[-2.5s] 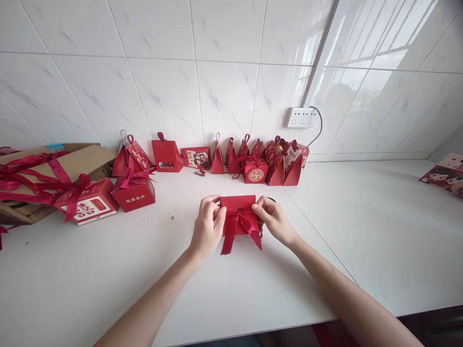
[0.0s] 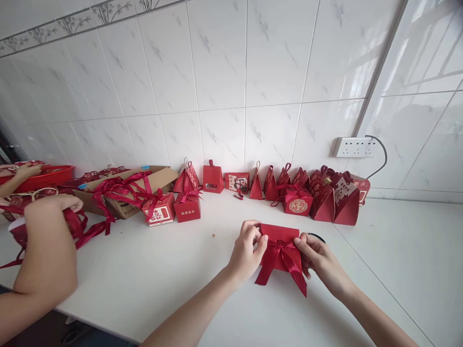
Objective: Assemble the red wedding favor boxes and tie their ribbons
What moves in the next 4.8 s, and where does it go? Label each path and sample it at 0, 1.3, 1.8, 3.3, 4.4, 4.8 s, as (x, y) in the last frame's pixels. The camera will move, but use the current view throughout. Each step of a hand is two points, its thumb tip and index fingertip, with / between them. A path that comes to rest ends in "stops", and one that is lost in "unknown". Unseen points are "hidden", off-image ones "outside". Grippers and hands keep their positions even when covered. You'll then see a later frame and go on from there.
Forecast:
left hand: (263, 236)/(260, 247) (263, 235)/(260, 243) (262, 233)/(260, 245) (260, 234)/(258, 246) (273, 239)/(262, 222) (273, 240)/(262, 223)
right hand: (294, 237)/(303, 256) (294, 236)/(304, 254) (296, 234)/(304, 250) (283, 266)/(286, 242) (266, 294)/(258, 285) (287, 308)/(276, 297)

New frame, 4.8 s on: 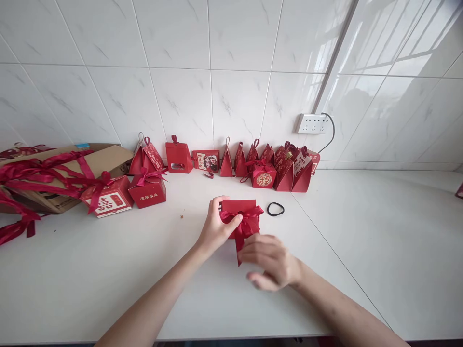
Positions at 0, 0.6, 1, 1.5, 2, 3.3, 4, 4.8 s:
red favor box with bow and cord handle: (239, 219) (239, 218) (239, 218) (245, 222) (245, 221) (247, 219) (247, 213) (247, 212)
left hand: (239, 214)/(229, 200) (238, 215)/(227, 199) (241, 216)/(230, 200) (243, 234)/(238, 197) (230, 208)/(223, 203) (231, 208)/(226, 219) (248, 233)/(252, 235) (248, 234)/(250, 237)
right hand: (248, 272)/(240, 265) (248, 245)/(257, 261) (266, 262)/(276, 264) (258, 213)/(268, 225) (258, 213)/(269, 223) (252, 243)/(257, 193) (244, 233)/(267, 192) (244, 233)/(270, 193)

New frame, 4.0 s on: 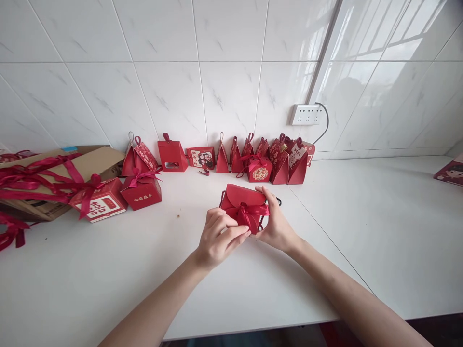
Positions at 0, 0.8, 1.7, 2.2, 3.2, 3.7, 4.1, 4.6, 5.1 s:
red favor box with bow and cord handle: (243, 208) (244, 207) (242, 211) (242, 209) (317, 226) (403, 281) (442, 308) outside outside
left hand: (245, 228)/(249, 231) (245, 229)/(247, 232) (246, 234)/(248, 237) (244, 235)/(247, 237) (223, 212)/(222, 216) (259, 243)/(267, 235) (335, 250)/(310, 211) unknown
right hand: (241, 229)/(262, 186) (241, 229)/(265, 187) (243, 233)/(269, 189) (242, 233)/(268, 188) (349, 223)/(299, 228) (458, 293)/(381, 276) outside/(422, 303) unknown

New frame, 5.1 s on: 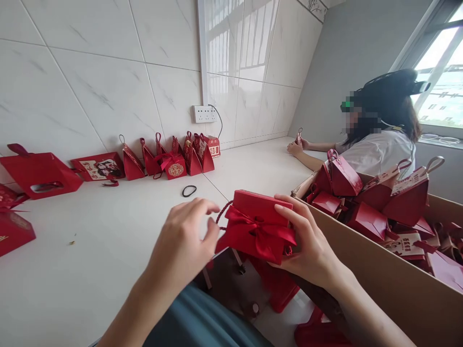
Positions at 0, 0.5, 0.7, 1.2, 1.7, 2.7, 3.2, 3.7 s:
red favor box with bow and cord handle: (259, 227) (255, 233) (255, 233) (259, 235) (271, 238) outside (423, 193) (359, 210)
left hand: (209, 217)/(218, 213) (242, 236)/(246, 239) (269, 270)/(283, 264) (274, 279)/(292, 274) (210, 214)/(214, 212) (231, 236)/(232, 223) (228, 237)/(231, 223) (227, 239)/(230, 222)
right hand: (264, 246)/(274, 205) (258, 255)/(272, 209) (263, 250)/(274, 209) (271, 248)/(280, 212) (280, 261)/(295, 212) (446, 191)/outside (441, 200)/outside (362, 222)/(372, 197)

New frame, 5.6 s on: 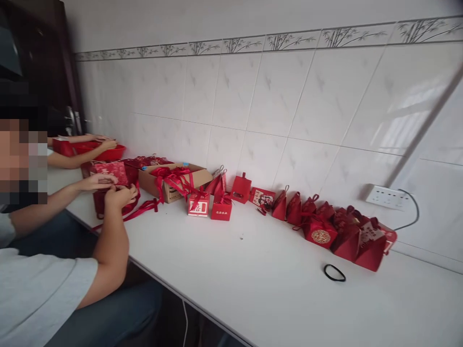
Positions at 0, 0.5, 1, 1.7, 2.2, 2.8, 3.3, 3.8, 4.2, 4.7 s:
red favor box with bow and gold lettering: (221, 208) (221, 208) (222, 208) (259, 200) (306, 257) (309, 256) (308, 254) (309, 253) (307, 251) (306, 254)

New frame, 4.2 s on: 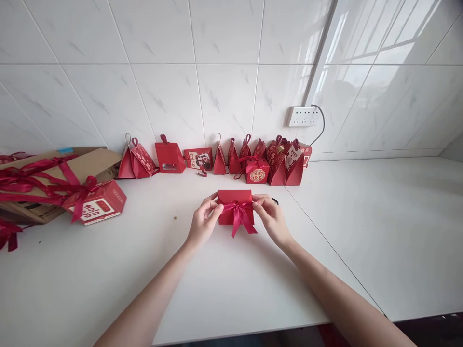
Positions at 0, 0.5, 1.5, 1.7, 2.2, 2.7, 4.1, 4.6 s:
red favor box with bow and gold lettering: (236, 207) (236, 211) (237, 212) (237, 209) (237, 210) (241, 211) (242, 220) (243, 208)
left hand: (223, 206)/(219, 218) (223, 205)/(217, 216) (221, 205)/(215, 215) (222, 206)/(217, 212) (233, 222)/(228, 229) (240, 235)/(239, 237) (237, 236)/(240, 246) (242, 251)/(244, 251)
right hand: (254, 203)/(256, 214) (253, 201)/(256, 213) (238, 233)/(247, 192) (240, 228)/(247, 190) (238, 227)/(253, 192) (236, 233)/(263, 193) (237, 245)/(266, 196) (244, 222)/(259, 190)

